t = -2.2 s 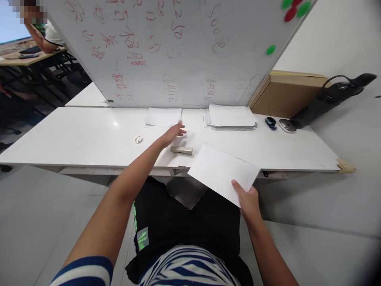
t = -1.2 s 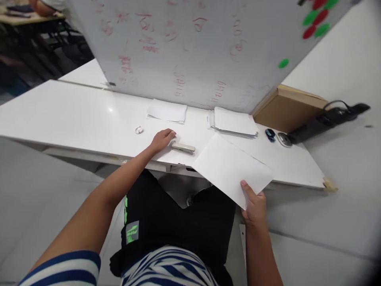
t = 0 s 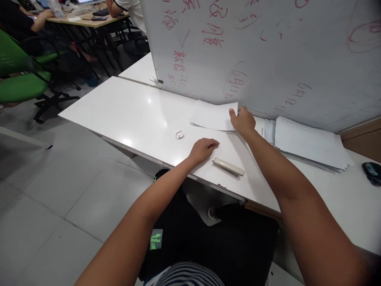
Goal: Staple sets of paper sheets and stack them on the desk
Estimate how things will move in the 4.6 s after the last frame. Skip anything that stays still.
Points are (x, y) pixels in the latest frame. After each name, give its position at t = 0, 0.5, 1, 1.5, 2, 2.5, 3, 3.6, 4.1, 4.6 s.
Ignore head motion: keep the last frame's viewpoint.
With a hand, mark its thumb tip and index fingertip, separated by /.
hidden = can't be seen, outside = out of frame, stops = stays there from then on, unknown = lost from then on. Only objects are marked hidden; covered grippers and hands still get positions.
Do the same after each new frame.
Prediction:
set of white paper sheets: hidden hidden (314, 139) (315, 142) (314, 140) (281, 192) (242, 216) (246, 223) (244, 221) (279, 232)
left hand: (214, 146)/(220, 145) (215, 146)/(220, 146) (214, 146)/(221, 147) (214, 147)/(220, 147) (215, 146)/(220, 146) (263, 188)/(266, 173) (226, 207)/(224, 203) (223, 208)/(221, 202) (224, 214)/(220, 202) (236, 222)/(236, 214)
right hand: (231, 110)/(237, 110) (297, 157)/(305, 138) (312, 156)/(309, 154) (307, 159)/(302, 157) (331, 151)/(332, 149) (306, 221)/(305, 213) (261, 237)/(277, 228) (276, 244)/(269, 230) (265, 238)/(258, 231) (298, 247)/(292, 234)

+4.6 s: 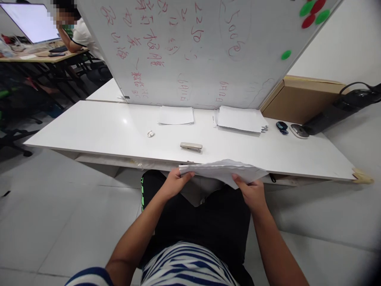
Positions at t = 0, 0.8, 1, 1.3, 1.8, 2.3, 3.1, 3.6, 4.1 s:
set of white paper sheets: (221, 171) (210, 147) (209, 148) (226, 165) (222, 173) stops
left hand: (194, 173)/(196, 171) (192, 156)/(191, 159) (194, 155)/(190, 161) (204, 161)/(191, 169) (205, 134)/(201, 130) (207, 138)/(200, 132) (206, 140)/(201, 135) (206, 139)/(201, 130) (206, 139)/(200, 128)
right hand: (233, 175)/(233, 171) (218, 155)/(220, 151) (221, 154)/(222, 153) (237, 174)/(239, 173) (232, 179)/(231, 177) stops

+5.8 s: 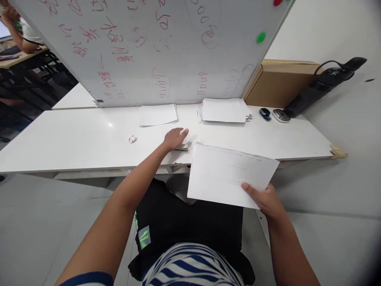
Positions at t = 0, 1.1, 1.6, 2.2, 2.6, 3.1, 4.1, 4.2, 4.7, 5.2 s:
set of white paper sheets: (230, 175) (185, 124) (152, 109) (155, 115) stops
set of white paper sheets: hidden hidden hidden hidden hidden hidden (220, 106) (221, 107) (218, 103) (264, 95)
beige stapler: hidden hidden (177, 151) (179, 150) (180, 150) (183, 147) (184, 146) (185, 146) (184, 146) (182, 144)
right hand: (243, 184)/(243, 174) (198, 128)/(201, 126) (163, 108)/(168, 107) (169, 109)/(175, 101) (207, 120)/(208, 109) (227, 122)/(223, 115) (221, 115)/(223, 117) (218, 116)/(223, 120) (221, 105)/(224, 109) (273, 112)/(267, 114)

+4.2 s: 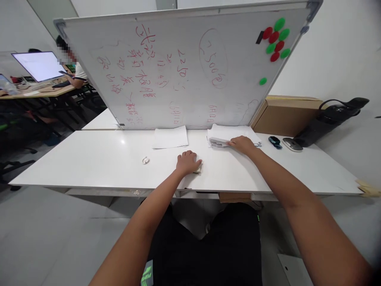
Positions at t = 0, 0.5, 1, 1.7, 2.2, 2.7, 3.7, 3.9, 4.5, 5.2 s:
set of white paper sheets: (230, 134) (228, 131) (274, 132) (228, 200) (220, 207) (215, 202) (214, 164) (208, 172) (210, 168) (212, 161)
beige stapler: (196, 170) (196, 171) (193, 167) (184, 166) stops
left hand: (201, 160)/(197, 156) (200, 160)/(196, 156) (197, 156)/(194, 156) (211, 174)/(223, 178) (204, 198)/(202, 198) (202, 197)/(199, 195) (192, 176)/(190, 175) (190, 175)/(188, 171) (198, 178)/(197, 175) (198, 175)/(196, 179)
right hand: (228, 142)/(233, 146) (231, 133)/(234, 137) (285, 148)/(278, 147) (254, 218)/(241, 205) (225, 230)/(221, 212) (243, 207)/(239, 197) (230, 176)/(228, 171) (222, 179)/(221, 175) (218, 180)/(219, 174) (235, 148)/(235, 142)

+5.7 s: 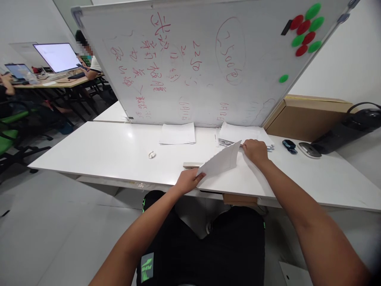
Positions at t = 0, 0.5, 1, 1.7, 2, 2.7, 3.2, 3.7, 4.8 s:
set of white paper sheets: (219, 160) (215, 161) (206, 172) (215, 163) (215, 163) (211, 171) (215, 168) (215, 168) (212, 173)
few loose white sheets: (245, 135) (251, 123) (222, 157) (247, 126) (238, 134) (210, 165) hidden hidden hidden
left hand: (204, 174)/(202, 178) (203, 172)/(200, 177) (204, 173)/(202, 174) (204, 172)/(202, 173) (204, 172)/(202, 173) (195, 162)/(196, 181) (201, 169)/(197, 179) (201, 172)/(195, 180) (198, 175)/(198, 171)
right hand: (245, 146)/(245, 148) (263, 136)/(261, 131) (236, 180)/(232, 180) (250, 135)/(248, 134) (245, 143)/(243, 143) (228, 185)/(220, 180) (228, 184)/(220, 181) (237, 171)/(241, 162) (229, 182)/(224, 174)

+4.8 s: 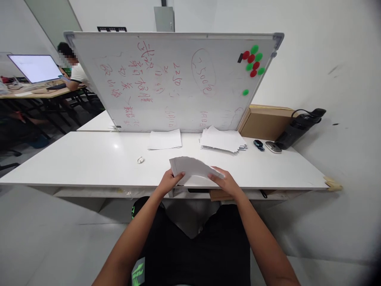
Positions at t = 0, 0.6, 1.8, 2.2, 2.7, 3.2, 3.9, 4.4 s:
set of white paper sheets: (195, 170) (198, 168) (208, 188) stops
beige stapler: (174, 165) (174, 165) (184, 166) (184, 167) (186, 167) hidden hidden hidden
left hand: (184, 173)/(184, 170) (184, 174)/(184, 172) (197, 153)/(193, 153) (197, 155)/(193, 153) (198, 156)/(194, 152) stops
right hand: (209, 175)/(205, 169) (208, 173)/(208, 170) (219, 197)/(221, 199) (218, 195)/(219, 195) stops

